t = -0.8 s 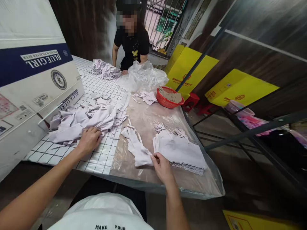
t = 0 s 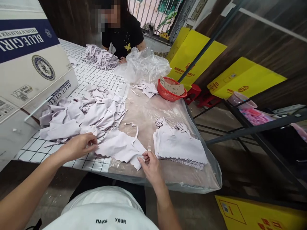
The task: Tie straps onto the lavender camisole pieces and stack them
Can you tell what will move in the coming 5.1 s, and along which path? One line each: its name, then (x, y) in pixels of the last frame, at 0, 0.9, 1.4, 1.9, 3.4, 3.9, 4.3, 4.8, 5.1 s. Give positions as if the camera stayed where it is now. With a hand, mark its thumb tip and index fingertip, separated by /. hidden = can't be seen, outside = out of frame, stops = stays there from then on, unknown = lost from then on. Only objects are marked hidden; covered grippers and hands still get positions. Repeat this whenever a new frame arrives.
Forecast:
lavender camisole piece with straps: (121, 146) (121, 154) (127, 162) (128, 137) (148, 113) (134, 129) (133, 132) (128, 135) (130, 135)
left hand: (100, 144)/(95, 145) (101, 151)/(95, 158) (118, 154)/(116, 154) (128, 128)/(127, 130) (128, 129)/(131, 127) (111, 122)/(115, 133) (127, 128)/(124, 135) (134, 118)/(130, 124) (133, 120)/(130, 123)
right hand: (140, 156)/(142, 157) (133, 168)/(137, 161) (136, 146)/(133, 149) (151, 133)/(135, 138) (156, 107)/(169, 92) (164, 113)/(166, 114) (145, 126)/(146, 128) (139, 137)/(135, 136) (142, 135)/(138, 134)

